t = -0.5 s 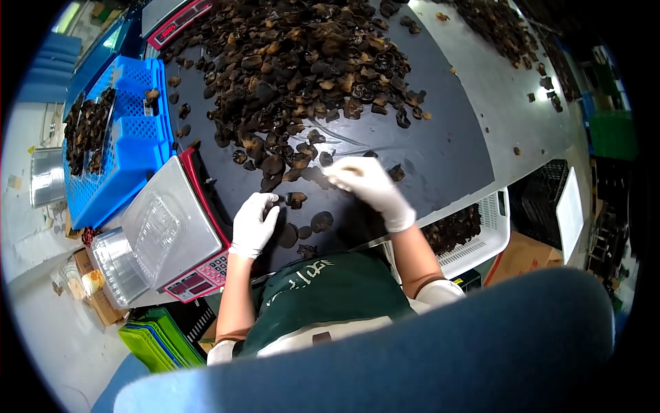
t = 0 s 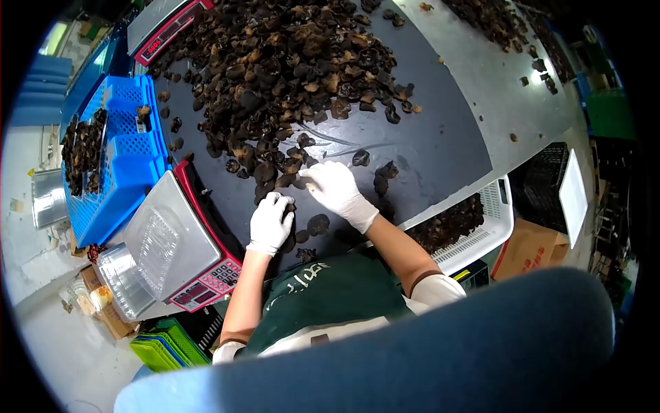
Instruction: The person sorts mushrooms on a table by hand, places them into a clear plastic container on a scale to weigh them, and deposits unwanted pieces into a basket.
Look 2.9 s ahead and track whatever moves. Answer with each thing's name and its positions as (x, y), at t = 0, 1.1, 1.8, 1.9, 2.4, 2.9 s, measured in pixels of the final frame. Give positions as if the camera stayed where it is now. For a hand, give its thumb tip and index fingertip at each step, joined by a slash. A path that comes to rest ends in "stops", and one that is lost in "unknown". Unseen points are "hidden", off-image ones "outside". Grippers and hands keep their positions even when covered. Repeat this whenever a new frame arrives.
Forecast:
round dark mushroom piece: hidden (244, 159) (255, 185) (258, 183) (261, 191) (260, 189)
small flat dark mushroom piece: hidden (294, 170) (304, 175) (305, 179) (312, 197) (312, 197)
left hand: (293, 216)/(290, 201) (249, 173)/(241, 156) (241, 196)/(236, 177) (252, 187)/(241, 166) (251, 193)/(254, 183) (294, 232)/(291, 221)
right hand: (306, 183)/(305, 169) (290, 159)/(287, 134) (320, 188)/(313, 168) (303, 215)/(290, 196) (325, 151)/(321, 146) (324, 152)/(326, 150)

